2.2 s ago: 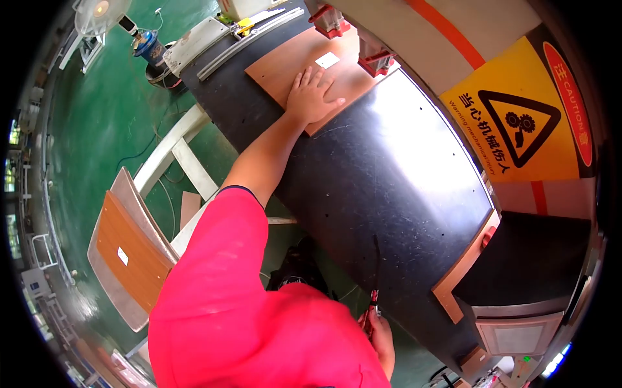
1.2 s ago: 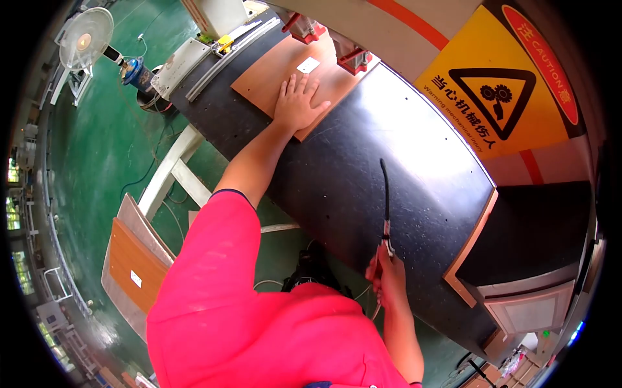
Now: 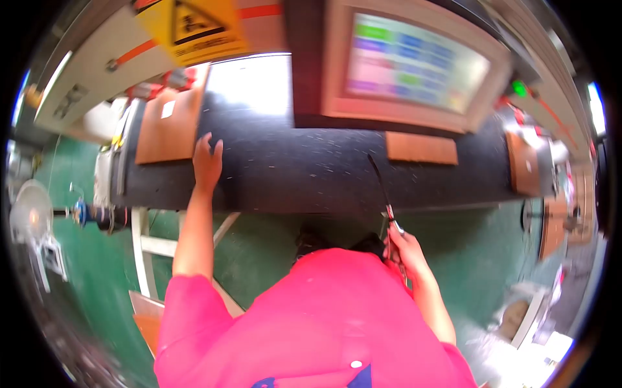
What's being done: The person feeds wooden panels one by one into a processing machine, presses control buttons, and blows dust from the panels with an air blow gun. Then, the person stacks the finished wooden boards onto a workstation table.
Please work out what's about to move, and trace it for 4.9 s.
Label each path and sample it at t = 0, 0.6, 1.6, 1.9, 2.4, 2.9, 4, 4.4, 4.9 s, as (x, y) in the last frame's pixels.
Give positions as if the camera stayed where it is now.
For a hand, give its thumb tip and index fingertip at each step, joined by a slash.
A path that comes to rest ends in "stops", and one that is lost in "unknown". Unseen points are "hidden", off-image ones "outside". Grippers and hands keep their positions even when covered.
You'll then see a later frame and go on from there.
air blow gun: (392, 220) (450, 242) (460, 223) (425, 221) (397, 209) (444, 228) (503, 250) (533, 231) (535, 220)
brown wooden panel with label: (421, 146) (421, 146) (421, 146) (421, 146) (421, 146) (421, 146) (465, 182) (525, 191) (538, 188)
left hand: (220, 142)/(213, 136) (355, 238)/(350, 240) (401, 192)/(390, 178) (155, 125)/(131, 126) (137, 85)/(117, 72) (403, 167)/(383, 149) (456, 222)/(444, 205) (510, 190)/(501, 181) (523, 171)/(516, 164)
right hand: (393, 228)/(388, 243) (453, 245)/(446, 260) (461, 226)/(455, 241) (428, 223)/(424, 239) (399, 210)/(394, 228) (445, 234)/(440, 248) (502, 254)/(493, 260) (529, 234)/(524, 229) (531, 216)/(529, 214)

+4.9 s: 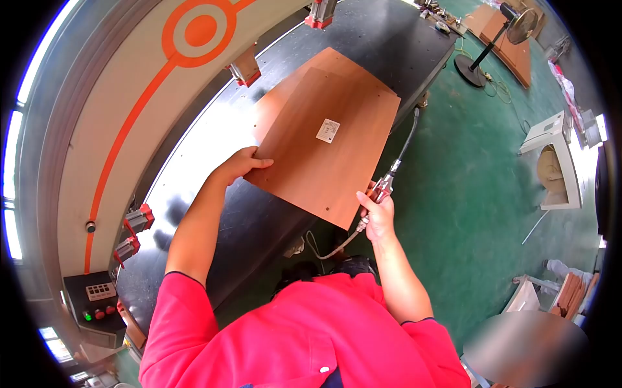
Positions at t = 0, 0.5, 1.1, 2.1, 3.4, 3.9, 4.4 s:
air blow gun: (388, 178) (351, 148) (239, 310) outside (231, 291) (228, 289) (215, 285)
brown wooden panel with label: (326, 139) (318, 106) (258, 152) stops
brown wooden panel with label: outside outside outside outside (207, 287) (197, 285) (178, 275)
left hand: (271, 161)/(267, 155) (274, 147)/(258, 143) (234, 343)/(246, 339) outside (214, 337)/(211, 318) (207, 329)/(200, 326) (210, 315)/(187, 299)
right hand: (358, 193)/(365, 182) (328, 163)/(335, 160) (245, 318)/(252, 319) outside (233, 301)/(239, 301) (229, 303)/(238, 298) (216, 297)/(222, 292)

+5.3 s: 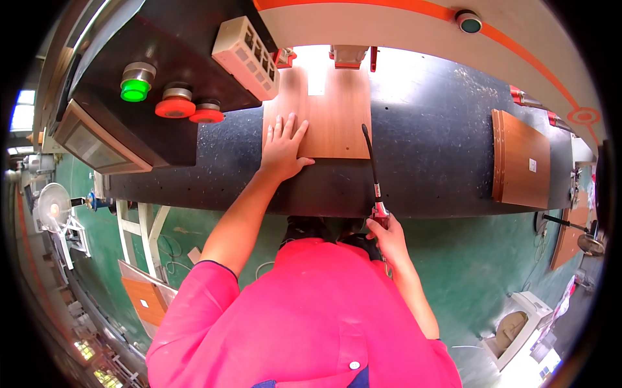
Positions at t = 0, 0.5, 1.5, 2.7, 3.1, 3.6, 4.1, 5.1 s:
air blow gun: (379, 208) (391, 225) (413, 219) (403, 202) (222, 233) (155, 201) (168, 201) (257, 255)
brown wooden panel with label: (122, 151) (122, 151) (122, 151) (122, 151) (122, 151) (114, 161) (138, 174) (162, 223)
left hand: (311, 161)/(306, 122) (312, 161)/(304, 126) (252, 284)/(253, 283) (203, 245)/(206, 243) (137, 172)/(133, 170) (140, 184)/(130, 175) (144, 207)/(152, 207) (157, 263)/(160, 256)
right hand: (369, 221)/(371, 214) (387, 237)/(381, 235) (418, 226)/(393, 226) (409, 191)/(394, 181) (219, 233)/(224, 243) (153, 204)/(160, 216) (166, 203)/(173, 218) (256, 261)/(266, 273)

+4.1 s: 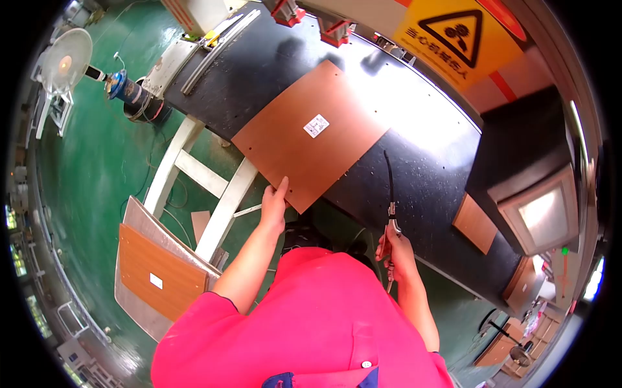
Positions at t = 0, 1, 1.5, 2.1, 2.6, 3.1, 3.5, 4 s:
air blow gun: (393, 221) (432, 298) (421, 319) (440, 361) (435, 378) (461, 377) (481, 360) (498, 339)
brown wooden panel with label: (311, 133) (338, 237) (325, 226) (378, 269) (463, 311) (498, 322) (520, 295) (526, 293)
left hand: (283, 179)/(283, 181) (282, 272)/(280, 259) (265, 260)/(274, 251) (324, 281)/(331, 268) (433, 311)/(425, 301) (492, 311)/(483, 306) (522, 275)/(509, 275) (519, 277)/(514, 275)
right hand: (391, 223)/(385, 242) (432, 303)/(423, 311) (420, 321)/(412, 328) (435, 367)/(429, 370) (433, 382)/(431, 381) (459, 379)/(452, 379) (479, 361)/(474, 362) (497, 340)/(491, 342)

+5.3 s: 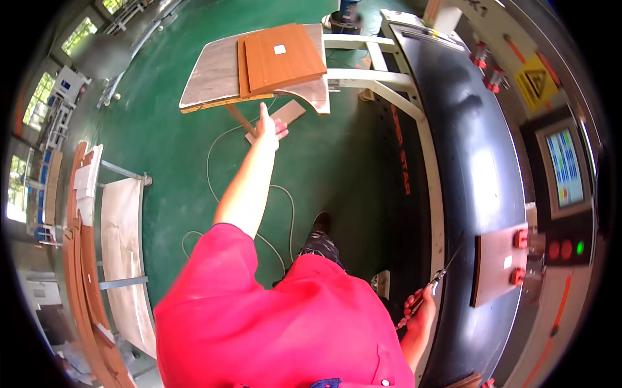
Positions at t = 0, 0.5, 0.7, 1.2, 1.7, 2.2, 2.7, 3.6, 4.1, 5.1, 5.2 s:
air blow gun: (434, 281) (421, 208) (422, 195) (467, 196) (472, 178) (473, 138) (468, 127) (468, 125) (471, 133) (438, 320) (435, 327)
brown wooden panel with label: (282, 55) (280, 50) (282, 61) (376, 75) (449, 78) (458, 69) (461, 66) (454, 73) stops
left hand: (264, 104)/(269, 119) (270, 79)/(274, 93) (261, 106)/(265, 102) (321, 101)/(325, 94) (411, 64)/(415, 65) (432, 57)/(423, 47) (450, 81)/(452, 65) (492, 44)/(498, 34) (498, 45)/(506, 37) (481, 257)/(493, 249) (474, 265)/(486, 257)
right hand: (432, 285)/(419, 294) (418, 213)/(407, 224) (419, 197)/(409, 208) (462, 195)/(454, 205) (472, 174)/(461, 181) (473, 135)/(463, 139) (466, 124)/(459, 127) (466, 122)/(459, 125) (468, 129)/(461, 132) (437, 317)/(425, 320) (436, 323)/(423, 326)

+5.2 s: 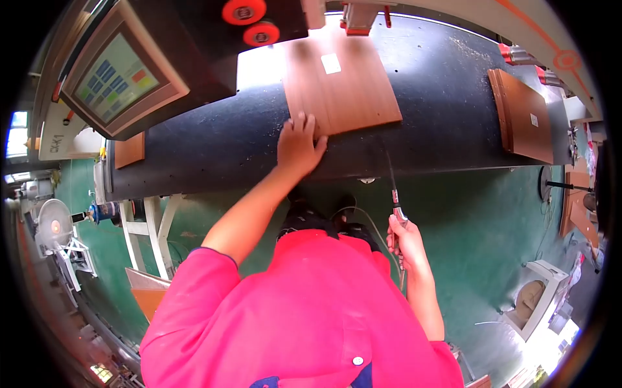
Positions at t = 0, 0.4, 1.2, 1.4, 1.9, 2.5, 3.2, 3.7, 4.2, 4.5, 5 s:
air blow gun: (398, 211) (416, 234) (412, 248) (398, 240) (385, 238) (392, 238) (414, 226) (347, 216) (229, 217) (188, 208) (190, 212)
brown wooden panel with label: (339, 81) (349, 109) (330, 118) (332, 102) (336, 78) (338, 76) (329, 73) stops
left hand: (323, 141)/(313, 118) (335, 132)/(335, 95) (346, 128)/(336, 99) (352, 110)/(339, 83) (354, 63)/(336, 43) (353, 66)/(340, 46) (355, 97)/(348, 76) (272, 283)/(268, 286) (240, 258)/(242, 257) (193, 234)/(197, 231) (143, 164)/(133, 160)
right hand: (393, 214)/(392, 231) (411, 235)/(408, 250) (405, 252)/(403, 264) (392, 246)/(392, 256) (379, 244)/(378, 256) (387, 242)/(384, 252) (410, 235)/(402, 241) (346, 223)/(347, 230) (230, 220)/(244, 233) (188, 211)/(199, 223) (188, 218)/(198, 228)

